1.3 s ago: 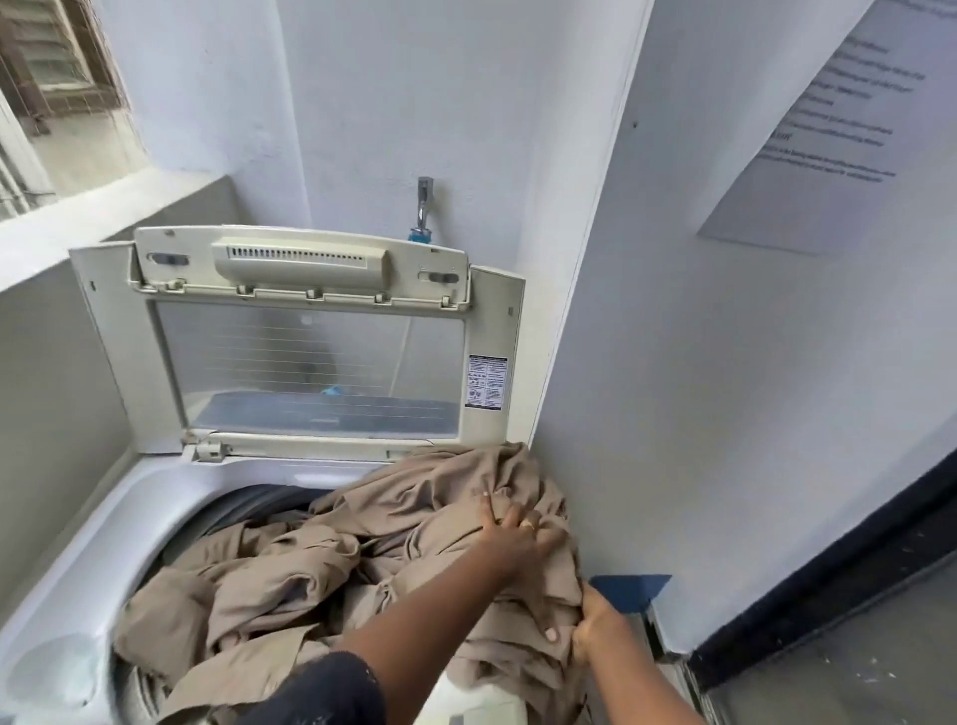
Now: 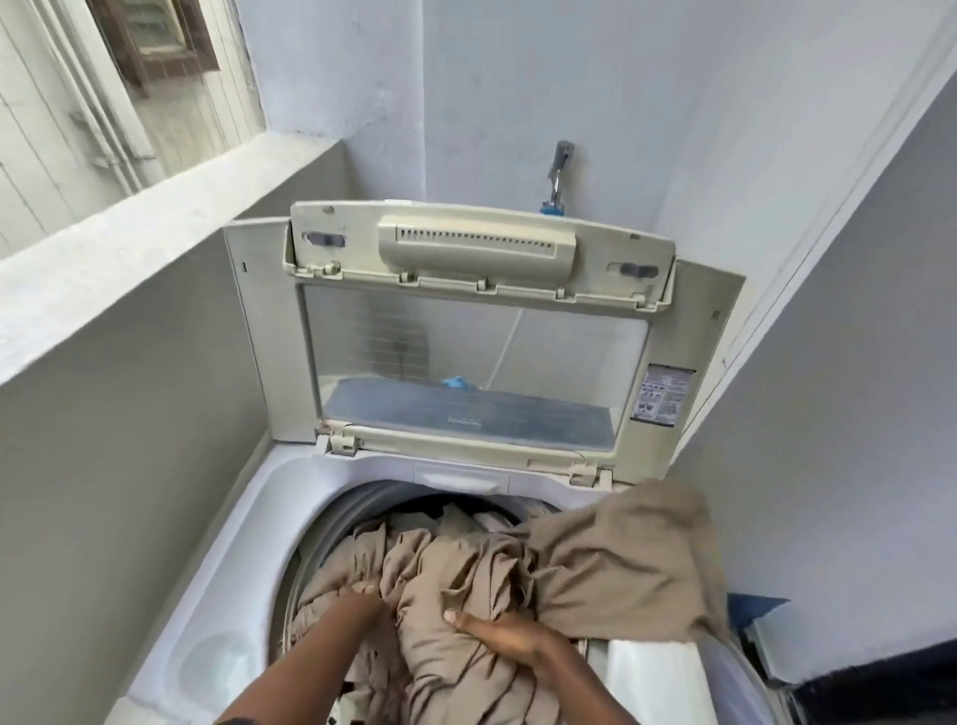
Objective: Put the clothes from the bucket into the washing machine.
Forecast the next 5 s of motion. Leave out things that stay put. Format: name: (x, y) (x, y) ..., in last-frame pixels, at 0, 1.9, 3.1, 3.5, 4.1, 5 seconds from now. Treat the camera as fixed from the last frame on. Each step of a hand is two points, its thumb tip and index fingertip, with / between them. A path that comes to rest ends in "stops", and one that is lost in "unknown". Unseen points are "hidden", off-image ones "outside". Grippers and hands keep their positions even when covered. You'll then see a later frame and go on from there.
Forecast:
plain brown sheet: (478, 598) (439, 587) (427, 589) stops
cream and brown patterned sheet: hidden hidden outside outside (629, 693) outside
left hand: (399, 644)/(388, 584) (417, 672)/(428, 582) outside/(828, 700) outside outside/(629, 689) outside
right hand: (444, 609)/(490, 613) (444, 621)/(479, 591) (867, 721)/(850, 721) outside (658, 709)/(664, 683) outside

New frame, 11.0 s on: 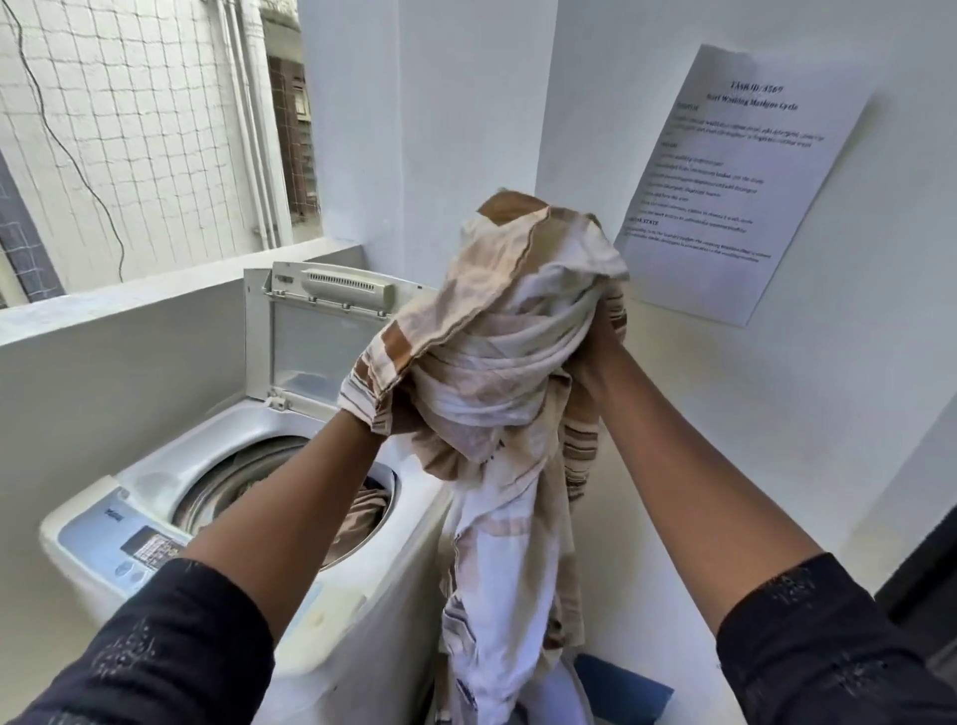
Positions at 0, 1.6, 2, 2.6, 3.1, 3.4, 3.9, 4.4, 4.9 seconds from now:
cream and brown patterned sheet: hidden (314, 509) (316, 503) (379, 555) (361, 521) (380, 506) (339, 438) (274, 460) (318, 500)

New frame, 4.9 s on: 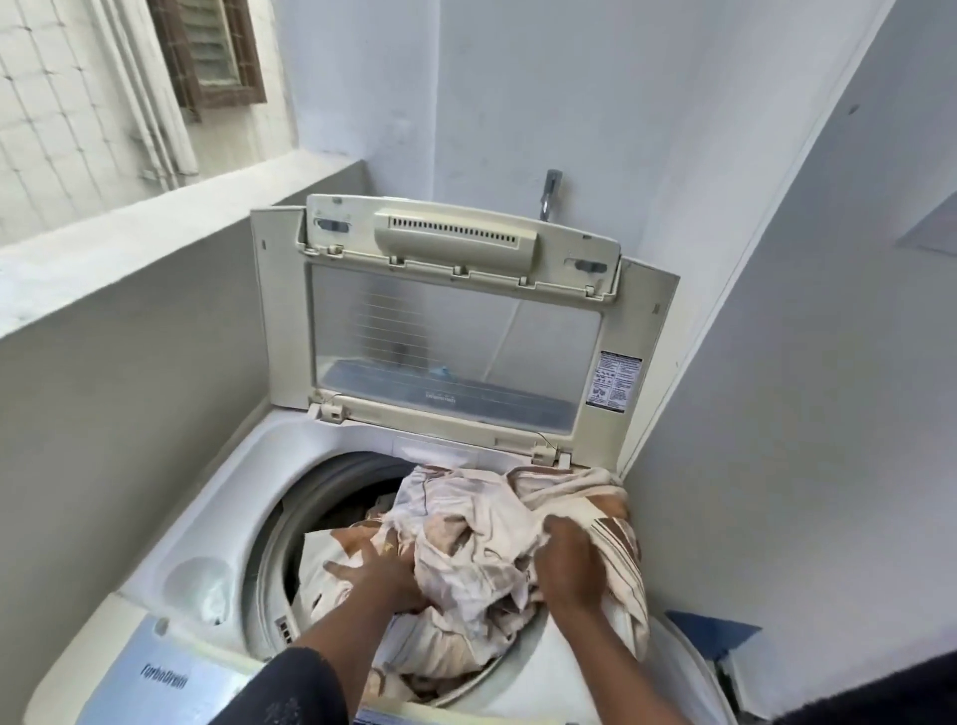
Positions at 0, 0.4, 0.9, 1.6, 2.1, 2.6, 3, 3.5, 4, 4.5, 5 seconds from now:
cream and brown patterned sheet: (471, 568) (482, 580) (457, 555) (423, 582) (423, 584) (430, 592) (407, 572) stops
white cloth: outside outside outside outside outside outside outside outside outside (659, 717) (866, 590)
left hand: (444, 608)/(416, 542) (537, 489)/(529, 476) (639, 549)/(629, 535) (414, 569)/(422, 488) (434, 553)/(421, 487) (449, 519)/(430, 499) (674, 539)/(656, 529) (613, 706)/(598, 689) outside/(551, 705) (683, 711)/(637, 688) (813, 549)/(765, 508)
right hand: (555, 550)/(541, 528) (662, 585)/(618, 615) (662, 567)/(663, 565) (433, 606)/(442, 496) (444, 559)/(461, 510) (480, 545)/(475, 537) (689, 545)/(678, 542) outside/(659, 710) outside/(598, 718) (657, 665)/(649, 668) (846, 511)/(843, 513)

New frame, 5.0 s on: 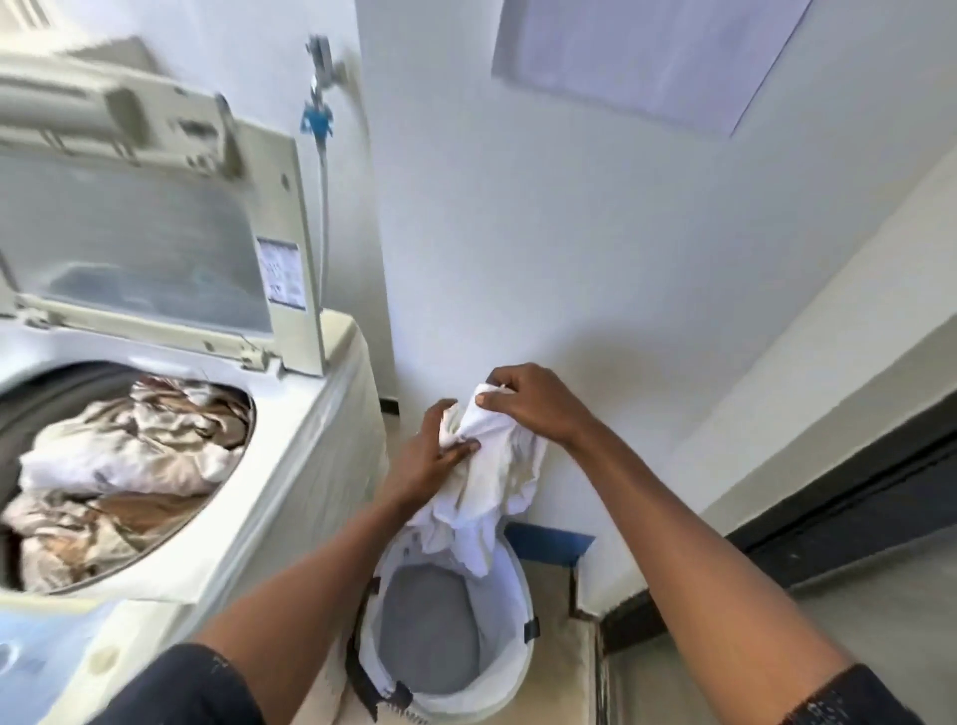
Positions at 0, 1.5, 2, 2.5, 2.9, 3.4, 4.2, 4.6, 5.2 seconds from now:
white cloth: (481, 478) outside outside outside (43, 465) (116, 451) (78, 459) (33, 443) outside
left hand: (475, 443)/(452, 405) outside outside outside (11, 496)/(74, 399) (84, 457)/(80, 432) (53, 459)/(58, 418) (7, 432)/(36, 423) outside
right hand: (474, 400)/(480, 403) outside unknown

